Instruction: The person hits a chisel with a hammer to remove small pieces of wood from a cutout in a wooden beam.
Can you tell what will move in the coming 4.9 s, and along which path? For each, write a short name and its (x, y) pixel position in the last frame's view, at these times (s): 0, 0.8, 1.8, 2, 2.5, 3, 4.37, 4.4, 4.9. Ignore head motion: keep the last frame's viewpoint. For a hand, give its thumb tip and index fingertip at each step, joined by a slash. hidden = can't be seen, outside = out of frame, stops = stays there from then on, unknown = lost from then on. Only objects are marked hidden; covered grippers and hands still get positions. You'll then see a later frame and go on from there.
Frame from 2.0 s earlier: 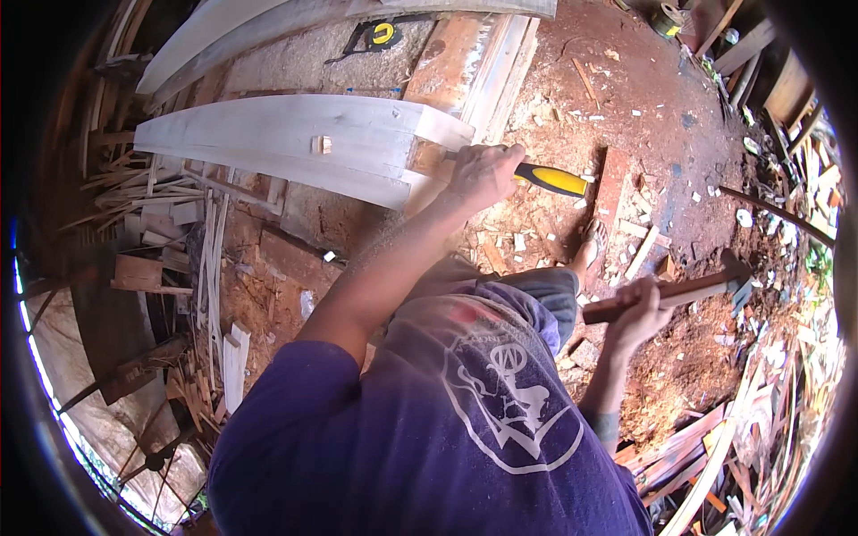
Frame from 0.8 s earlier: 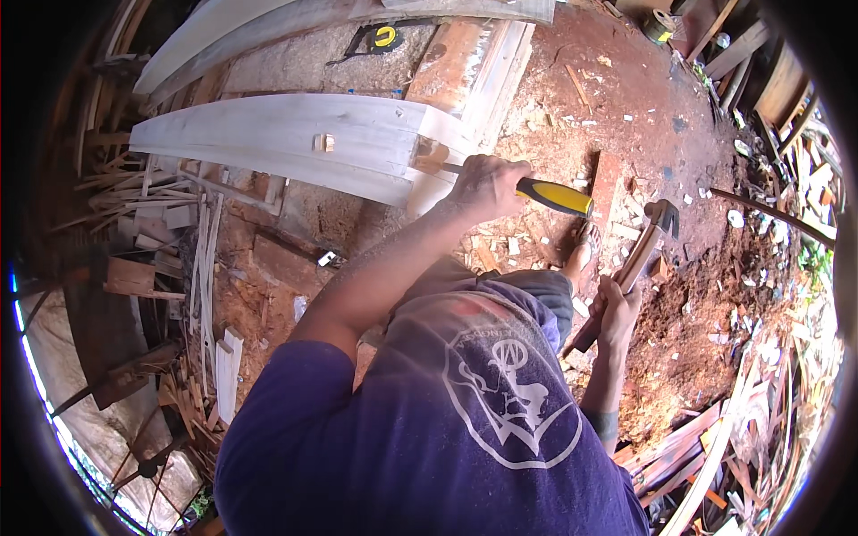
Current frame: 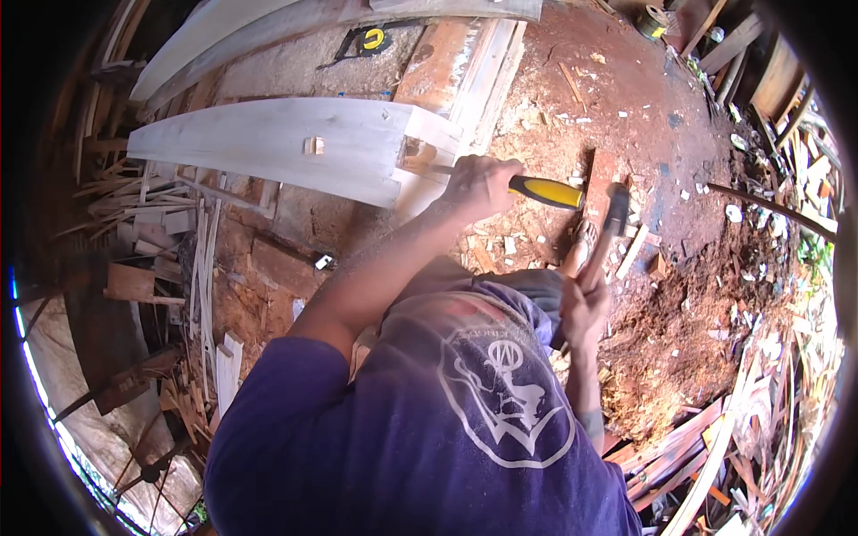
chisel with yellow and black handle: (517, 184) (518, 184) (295, 90) (513, 186) (512, 190) (509, 187) stops
claw hammer with wooden handle: (601, 251) (571, 260) (655, 284) (631, 271) (637, 279) (582, 262) (662, 294) (658, 301) (607, 282)
left hand: (513, 193)/(522, 179) (510, 190)/(514, 178) (342, 81)/(338, 109) (511, 189)/(514, 180) (507, 194)/(513, 183) (507, 195)/(513, 180) (493, 193)/(491, 182) (495, 192)/(494, 180) (497, 184)/(498, 172)
right hand: (589, 286)/(586, 289) (579, 288)/(580, 292) (630, 287)/(635, 288) (607, 276)/(610, 279) (614, 286)/(619, 289) (567, 287)/(569, 288) (625, 289)/(623, 294) (606, 286)/(605, 289) (582, 298)/(586, 297)

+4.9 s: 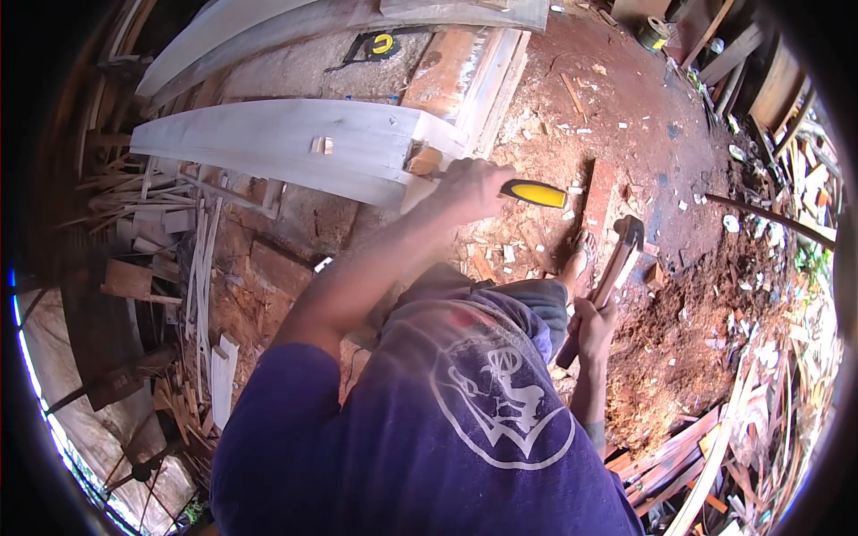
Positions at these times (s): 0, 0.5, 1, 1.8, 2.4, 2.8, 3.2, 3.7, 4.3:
chisel with yellow and black handle: (508, 188) (337, 131) (359, 131) (357, 144) (339, 197) (327, 198) (356, 139) (355, 132) (369, 138)
claw hammer with wooden handle: (606, 284) (645, 247) (629, 167) outside (608, 130) (612, 129) (585, 148) (619, 147) (569, 134)
left hand: (499, 187)/(500, 175) (356, 98)/(357, 129) (375, 104)/(378, 129) (371, 116)/(376, 135) (345, 174)/(357, 196) (304, 171)/(323, 195) (384, 129)/(371, 147) (392, 126)/(373, 140) (398, 145)/(393, 152)
right hand: (581, 300)/(586, 299) (627, 256)/(632, 260) (624, 188)/(627, 187) (462, 53)/(425, 33) (610, 166)/(615, 156) (605, 161)/(615, 161) (585, 184)/(595, 178) (603, 174)/(614, 178) (570, 172)/(581, 170)

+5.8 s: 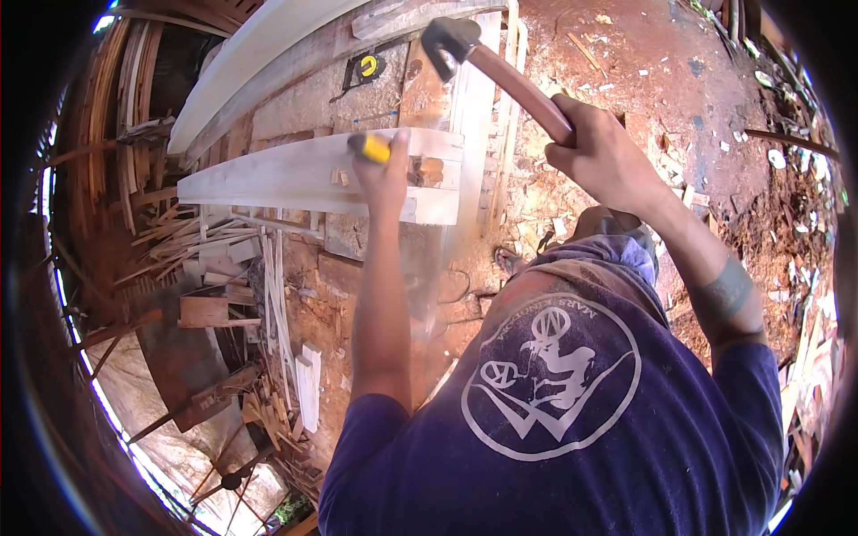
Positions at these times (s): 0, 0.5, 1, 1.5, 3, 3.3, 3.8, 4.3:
chisel with yellow and black handle: (381, 153) (364, 160) (346, 175) (359, 179) (419, 166) (384, 197) (378, 175) (371, 165)
claw hammer with wooden handle: (543, 111) (594, 113) (641, 108) (593, 96) (634, 118) (650, 117) (554, 122) (420, 149)
left hand: (400, 133)/(397, 151) (384, 141)/(377, 166) (362, 163)/(366, 176) (374, 151)/(373, 170) (425, 151)/(421, 170) (400, 163)/(398, 181) (393, 150)/(391, 165) (394, 142)/(389, 149)
right hand: (556, 146)/(559, 134) (596, 152)/(606, 149) (624, 138)/(634, 139) (578, 128)/(585, 124) (621, 152)/(622, 142) (631, 151)/(633, 143) (580, 153)/(578, 142) (462, 146)/(447, 123)

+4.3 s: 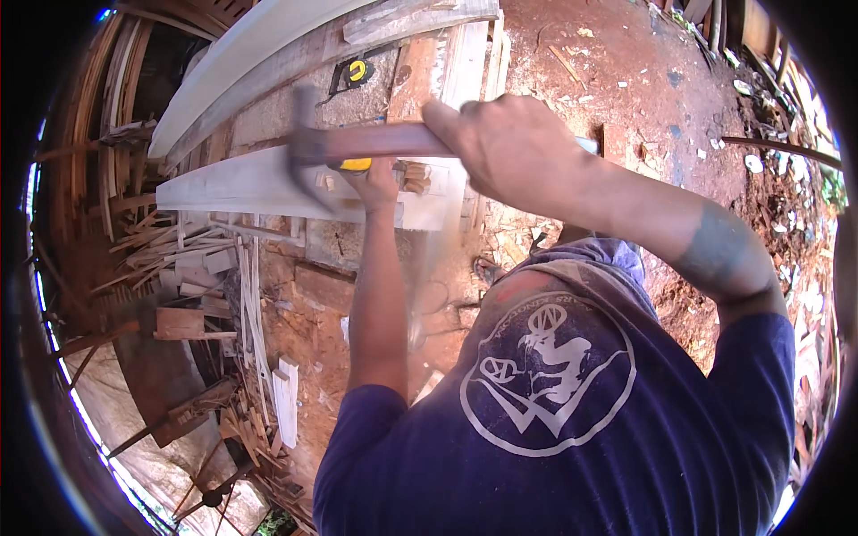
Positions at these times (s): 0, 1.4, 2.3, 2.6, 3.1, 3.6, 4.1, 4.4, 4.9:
chisel with yellow and black handle: (362, 163) (341, 169) (368, 166) (356, 162) (345, 163) (374, 154) (367, 156) (377, 156) (378, 149)
claw hammer with wooden handle: (422, 139) (612, 115) (587, 122) (614, 128) (465, 14) (415, 50) (426, 102) (431, 128) (454, 138)
left hand: (386, 141)/(380, 148) (354, 145)/(352, 168) (391, 148)/(380, 168) (378, 142)/(368, 161) (368, 137)/(362, 161) (385, 142)/(380, 157) (388, 142)/(380, 160) (396, 144)/(396, 150) (400, 139)/(395, 155)
right hand: (464, 137)/(450, 116) (599, 147)/(609, 147) (583, 156)/(597, 156) (601, 156)/(612, 158) (500, 39)/(506, 18) (440, 89)/(436, 57) (440, 3)/outside (476, 141)/(469, 124) (502, 131)/(496, 118)

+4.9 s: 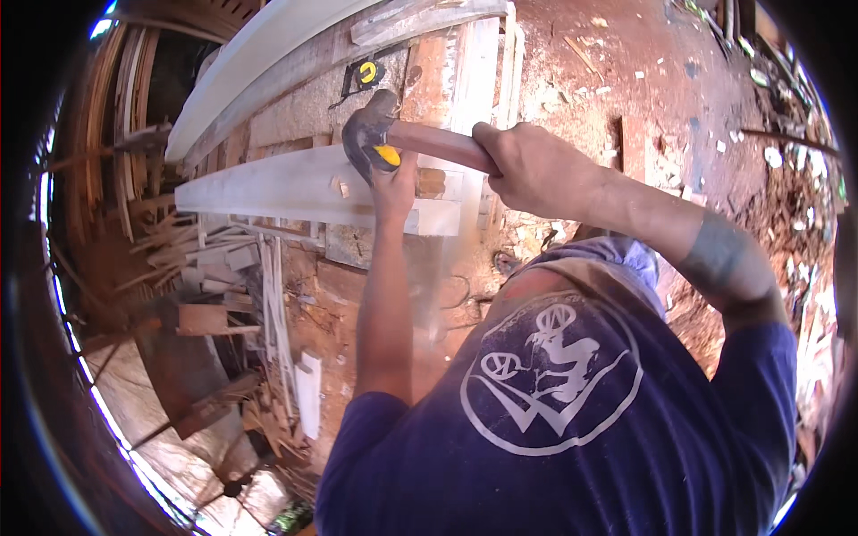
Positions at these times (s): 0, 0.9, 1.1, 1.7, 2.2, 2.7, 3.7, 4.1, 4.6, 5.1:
chisel with yellow and black handle: (390, 158) (368, 213) (394, 190) (368, 193) (369, 203) (380, 200) (371, 183) (355, 172) (360, 188) (370, 191)
claw hammer with wooden handle: (463, 151) (583, 130) (605, 157) (563, 100) (358, 137) (424, 117) (484, 77) (367, 28) (285, 44) (384, 157)
left hand: (412, 147)/(407, 163) (365, 190)/(372, 204) (411, 167)/(414, 186) (374, 166)/(394, 189) (375, 177)/(386, 189) (390, 178)/(393, 188) (357, 151)/(371, 172) (352, 141)/(364, 160) (354, 159)/(366, 172) (360, 168)/(363, 177)
right hand: (510, 143)/(504, 129) (573, 162)/(584, 162) (595, 184)/(604, 185) (570, 127)/(579, 116) (414, 144)/(400, 124) (473, 126)/(459, 110) (508, 103)/(507, 85) (437, 57)/(439, 52) (376, 91)/(365, 70) (419, 149)/(399, 128)

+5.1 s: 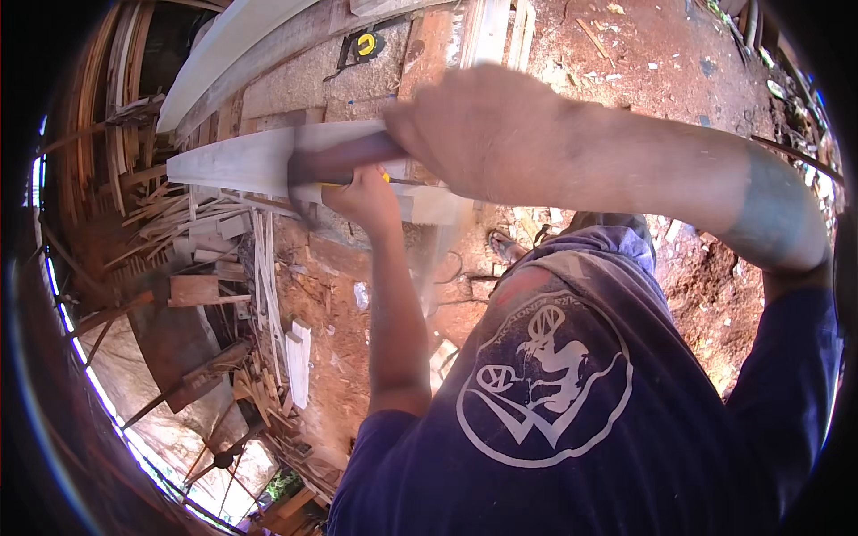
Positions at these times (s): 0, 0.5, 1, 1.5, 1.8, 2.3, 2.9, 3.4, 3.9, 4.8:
chisel with yellow and black handle: (362, 174) (357, 181) (362, 276) (348, 179) (349, 160) (353, 169) (363, 164) (365, 229) (353, 205) (353, 181)
claw hammer with wooden handle: (375, 147) (564, 74) (589, 77) (553, 110) (553, 78) (391, 129) (374, 63) (513, 60) (584, 101) (613, 147)
left hand: (353, 149)/(355, 159) (368, 149)/(361, 166) (336, 267)/(342, 275) (349, 154)/(348, 168) (361, 134)/(355, 150) (364, 141)/(358, 156) (374, 142)/(372, 152) (364, 211)/(363, 216) (363, 187)/(356, 192) (359, 159)/(346, 163)
right hand: (415, 140)/(394, 115) (568, 108)/(575, 94) (572, 106)/(584, 105) (550, 145)/(566, 137) (560, 107)/(571, 92) (427, 114)/(410, 89) (404, 81)/(399, 50) (488, 98)/(500, 82) (567, 131)/(582, 126) (598, 177)/(609, 179)

